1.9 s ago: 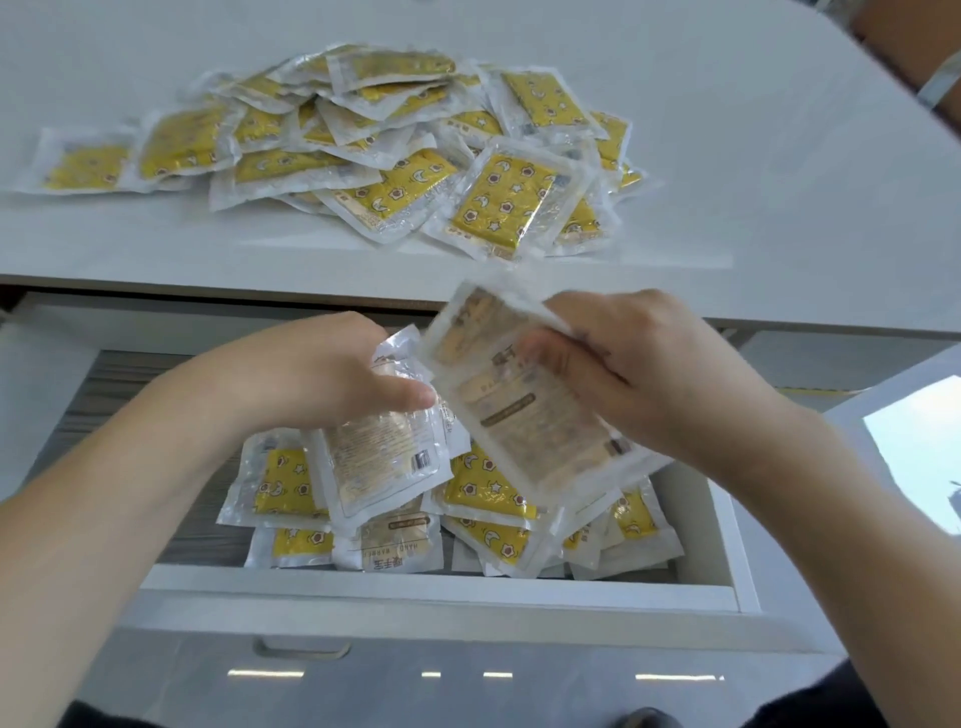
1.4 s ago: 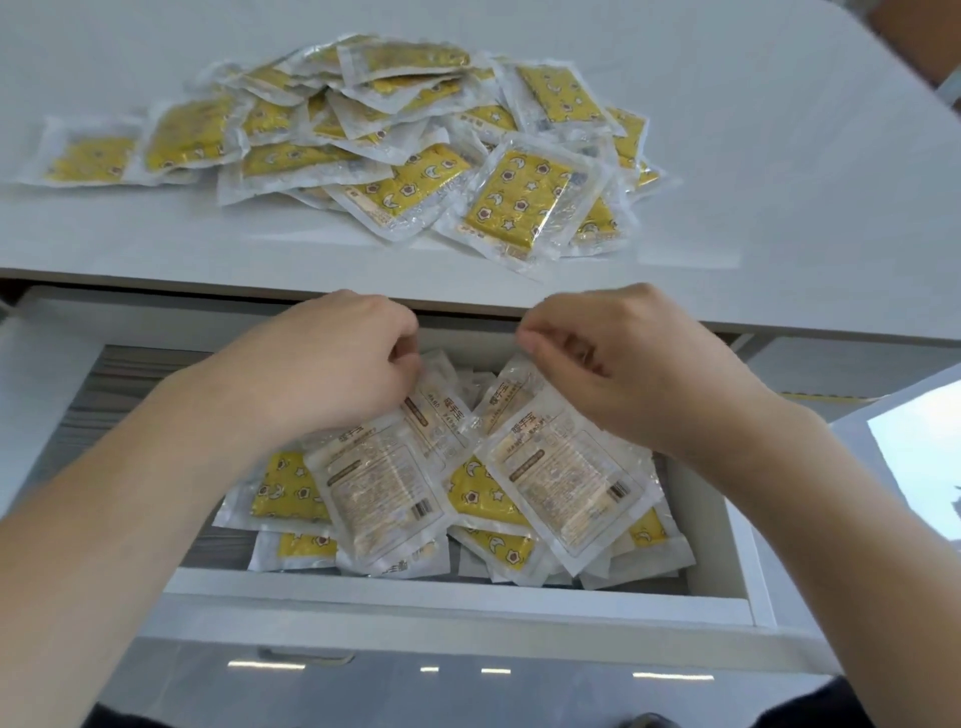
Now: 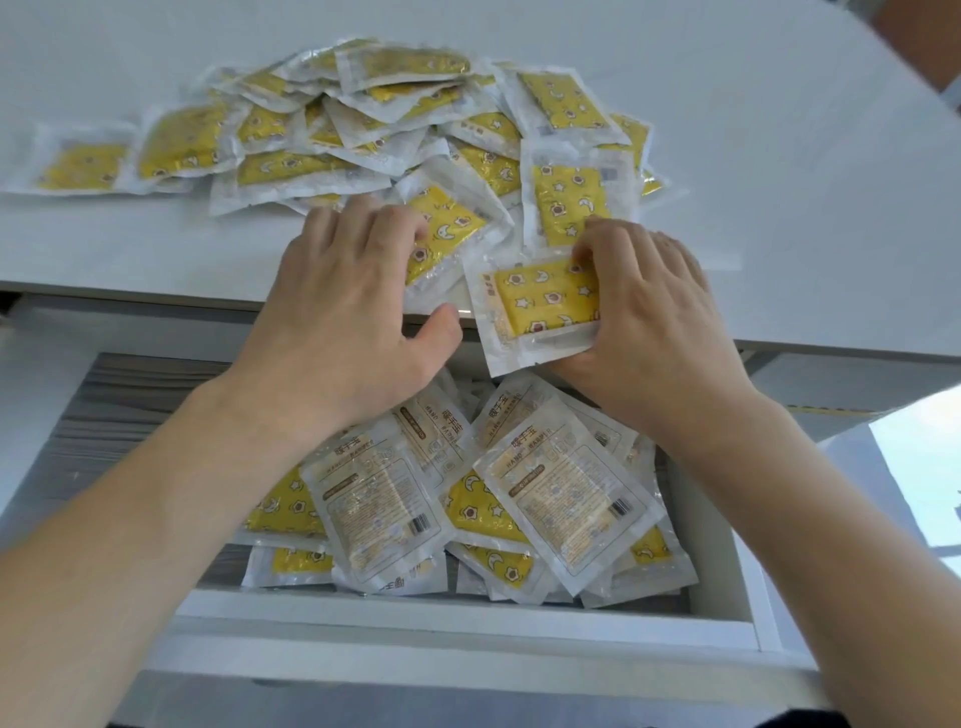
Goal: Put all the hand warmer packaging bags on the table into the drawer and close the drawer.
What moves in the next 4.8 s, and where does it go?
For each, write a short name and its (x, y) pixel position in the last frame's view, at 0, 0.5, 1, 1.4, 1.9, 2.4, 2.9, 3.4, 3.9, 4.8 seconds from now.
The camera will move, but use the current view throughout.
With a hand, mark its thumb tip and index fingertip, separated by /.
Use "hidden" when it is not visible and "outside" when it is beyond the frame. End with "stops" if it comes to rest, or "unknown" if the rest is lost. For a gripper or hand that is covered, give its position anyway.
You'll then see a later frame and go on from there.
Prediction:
bunch of hand warmer packets: (428, 233) (403, 269) (383, 249) (397, 275) (411, 309) (341, 441) (315, 512) stops
bunch of hand warmer packets: (547, 297) (543, 319) (533, 329) (538, 334) (574, 346) (527, 439) (501, 518) stops
bunch of hand warmer packets: (563, 101) (563, 101) (563, 101) (563, 101) (563, 101) (563, 101) (563, 101) (563, 101) (563, 101) (635, 139)
bunch of hand warmer packets: hidden hidden hidden hidden (613, 157) (613, 157) (613, 157) (613, 157) (636, 159) (665, 212)
left hand: (455, 306)/(410, 248) (380, 322)/(409, 225) (373, 290)/(366, 200) (377, 341)/(372, 233) (340, 338)/(383, 301) (365, 434)/(386, 418) (398, 299)/(427, 298) (471, 244)/(483, 180) (515, 202)/(517, 134) (586, 186)/(578, 143)
right hand: (516, 339)/(576, 252) (547, 336)/(566, 267) (543, 346)/(554, 261) (545, 347)/(550, 271) (563, 357)/(537, 279) (512, 453)/(527, 441) (549, 296)/(528, 299) (585, 219)/(621, 164) (599, 217)/(638, 197) (685, 235)/(679, 174)

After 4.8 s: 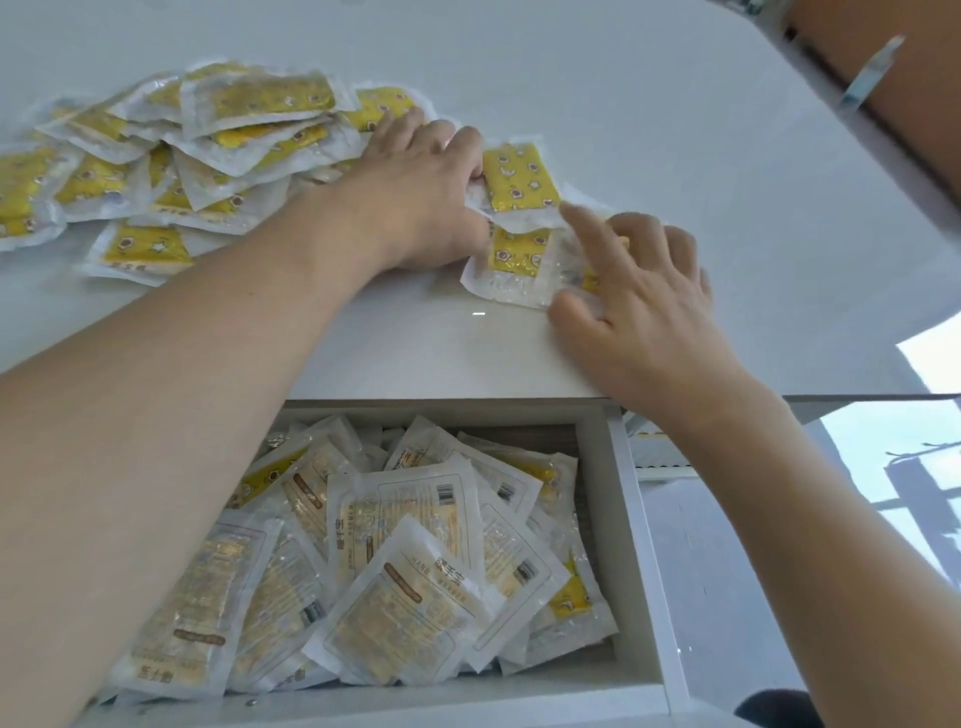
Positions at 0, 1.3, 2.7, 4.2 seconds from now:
bunch of hand warmer packets: (517, 180) (413, 370) (179, 607) (179, 607)
bunch of hand warmer packets: (548, 263) (529, 306) (319, 606) (319, 606)
bunch of hand warmer packets: hidden hidden (116, 276) (157, 253)
bunch of hand warmer packets: hidden (362, 235) (362, 235) (367, 259)
left hand: (476, 228)/(469, 177) (326, 444)/(373, 349) (197, 447)/(221, 469) (219, 312)/(199, 249)
right hand: (571, 286)/(565, 216) (467, 418)/(498, 281) (340, 425)/(305, 404) (341, 283)/(367, 214)

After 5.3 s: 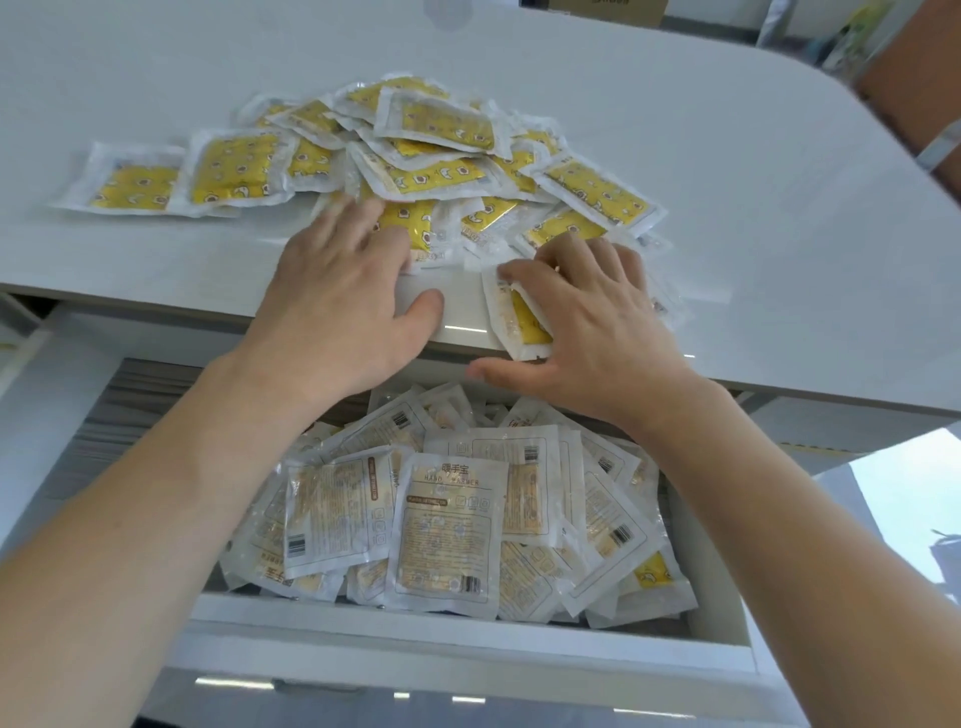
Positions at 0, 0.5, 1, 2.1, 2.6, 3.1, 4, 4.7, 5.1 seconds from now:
bunch of hand warmer packets: (405, 228) (433, 296) (473, 273) (509, 380) (418, 506) (399, 525) stops
bunch of hand warmer packets: (541, 312) (592, 316) (648, 281) (633, 316) (540, 511) (534, 534) stops
bunch of hand warmer packets: hidden hidden hidden (406, 218) (406, 218) (406, 218) (417, 213) (413, 258) (412, 289)
bunch of hand warmer packets: hidden hidden hidden (598, 224) (598, 224) (598, 224) (582, 252) (559, 326) (550, 328)
left hand: (438, 291)/(401, 272) (466, 369)/(425, 300) (455, 306)/(504, 249) (506, 383)/(521, 360) (429, 455)/(449, 424) (420, 312)/(453, 309) (443, 276)/(403, 207) (434, 352)/(431, 244) (340, 356)/(407, 290)
right hand: (471, 361)/(506, 275) (581, 320)/(571, 294) (629, 301)/(610, 246) (650, 330)/(627, 266) (560, 430)/(519, 392) (574, 292)/(593, 213) (552, 263)/(586, 250) (545, 381)/(562, 300) (561, 365)/(546, 305)

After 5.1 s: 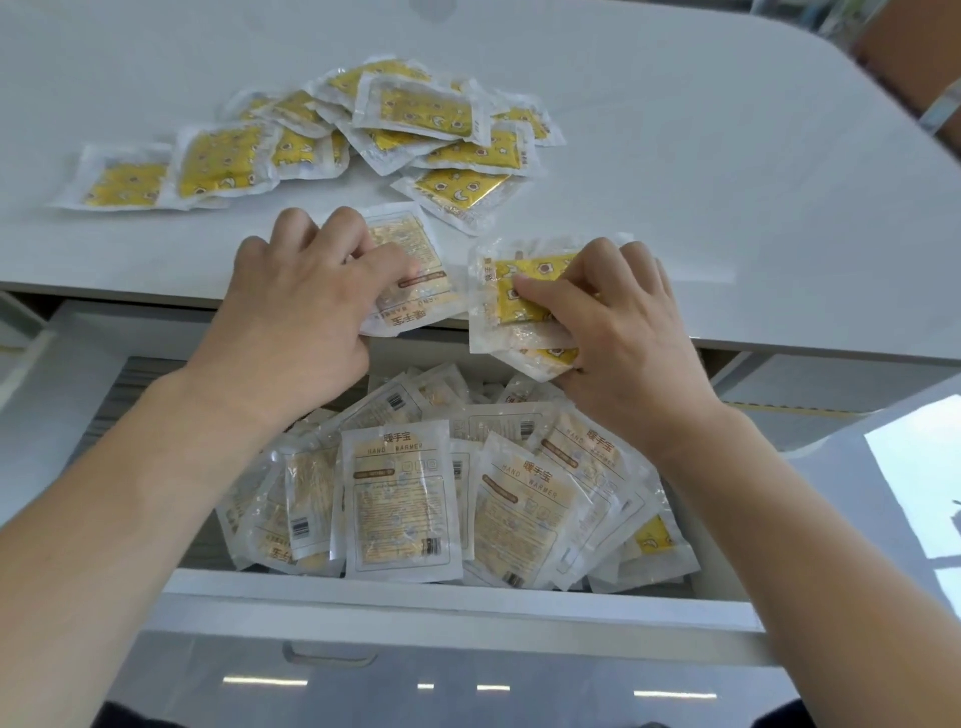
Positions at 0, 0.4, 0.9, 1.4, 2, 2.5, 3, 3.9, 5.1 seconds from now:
bunch of hand warmer packets: (399, 270) (402, 285) (336, 351) (287, 473) stops
bunch of hand warmer packets: (538, 300) (534, 300) (498, 363) (413, 523) stops
bunch of hand warmer packets: (219, 161) (219, 161) (219, 161) (219, 161) (219, 161) (219, 161) (207, 172) (145, 201) (222, 260)
bunch of hand warmer packets: hidden hidden hidden (307, 149) (307, 149) (301, 152) (295, 162) (270, 179) (308, 224)
left hand: (331, 338)/(393, 270) (339, 323)/(381, 289) (334, 355)/(328, 348) (311, 350)/(310, 362) (165, 233)/(169, 173) (202, 220)/(187, 186) (209, 202)/(195, 185) (136, 209)/(128, 179) (143, 300)/(171, 238)
right hand: (550, 336)/(530, 276) (540, 307)/(534, 266) (461, 355)/(467, 340) (397, 332)/(381, 318) (302, 207)/(295, 158) (296, 189)/(296, 154) (286, 185)/(273, 145) (285, 190)/(291, 191) (338, 223)/(344, 182)

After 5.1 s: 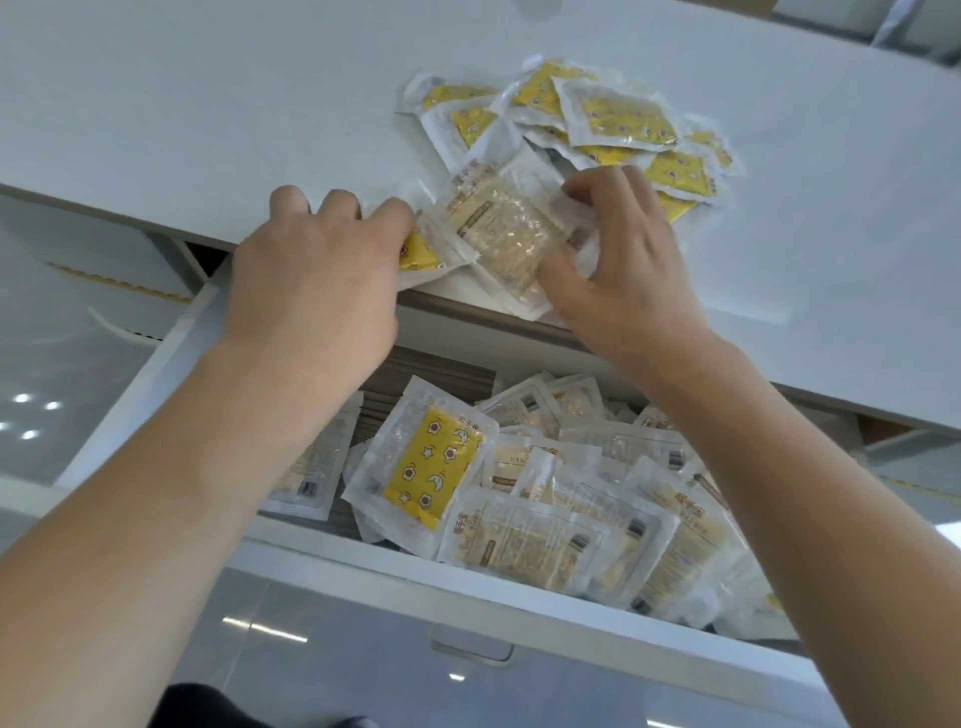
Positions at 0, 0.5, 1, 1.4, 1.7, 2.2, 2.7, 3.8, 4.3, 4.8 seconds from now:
bunch of hand warmer packets: (402, 248) (412, 255) (441, 261) (402, 427) (382, 482) stops
bunch of hand warmer packets: (508, 228) (521, 296) (540, 357) (515, 447) (482, 485) stops
bunch of hand warmer packets: hidden (495, 147) (495, 147) (495, 147) (495, 147) (495, 147) (505, 141) (494, 162) (496, 178) (495, 182)
bunch of hand warmer packets: (673, 210) (673, 210) (673, 210) (673, 210) (673, 210) (673, 210) (645, 213) (695, 239) stops
left hand: (347, 282)/(380, 223) (366, 298)/(390, 240) (404, 304)/(421, 267) (349, 423)/(365, 431) (409, 350)/(437, 344) (520, 271)/(509, 219) (544, 224)/(507, 138) (547, 197)/(575, 159) (557, 211)/(554, 199) (576, 217)/(570, 179)
right hand: (556, 236)/(564, 193) (544, 334)/(528, 240) (527, 367)/(516, 307) (515, 457)/(534, 436) (558, 340)/(554, 340) (632, 264)/(654, 206) (612, 223)/(671, 147) (659, 225)/(698, 212) (658, 224)/(689, 212) (656, 230)/(676, 220)

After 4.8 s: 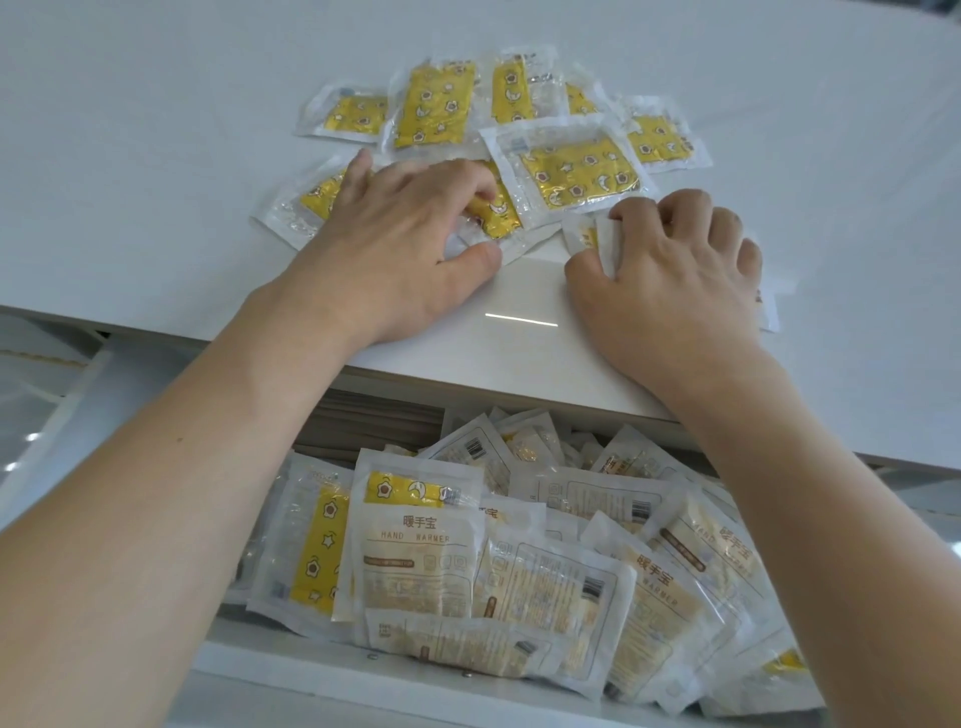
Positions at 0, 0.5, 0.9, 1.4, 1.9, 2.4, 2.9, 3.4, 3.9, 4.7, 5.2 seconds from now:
bunch of hand warmer packets: (398, 207) (407, 229) (407, 235) (380, 338) (375, 508) (387, 466) stops
bunch of hand warmer packets: (646, 255) (644, 256) (651, 298) (642, 419) (611, 527) (621, 482) stops
bunch of hand warmer packets: (435, 105) (435, 105) (435, 105) (435, 105) (435, 105) (435, 105) (435, 105) (418, 120) (388, 128) (376, 132) (346, 143)
yellow hand warmer packet: (575, 170) (575, 170) (575, 170) (575, 170) (575, 170) (575, 170) (575, 170) (604, 232) (603, 228) (631, 222) (626, 206)
left hand: (496, 241)/(491, 194) (504, 260)/(468, 225) (468, 247)/(474, 227) (429, 439)/(478, 353) (361, 570)/(467, 481) (461, 510)/(507, 452) (454, 247)/(454, 170) (470, 198)/(437, 171) (483, 205)/(437, 172) (476, 193)/(392, 104) (479, 210)/(378, 135)
right hand: (593, 247)/(621, 229) (590, 248)/(624, 229) (587, 306)/(618, 267) (639, 474)/(612, 375) (601, 593)/(591, 472) (582, 484)/(538, 451) (560, 263)/(599, 169) (581, 214)/(614, 215) (573, 223)/(596, 202) (607, 206)/(674, 134) (602, 195)/(638, 137)

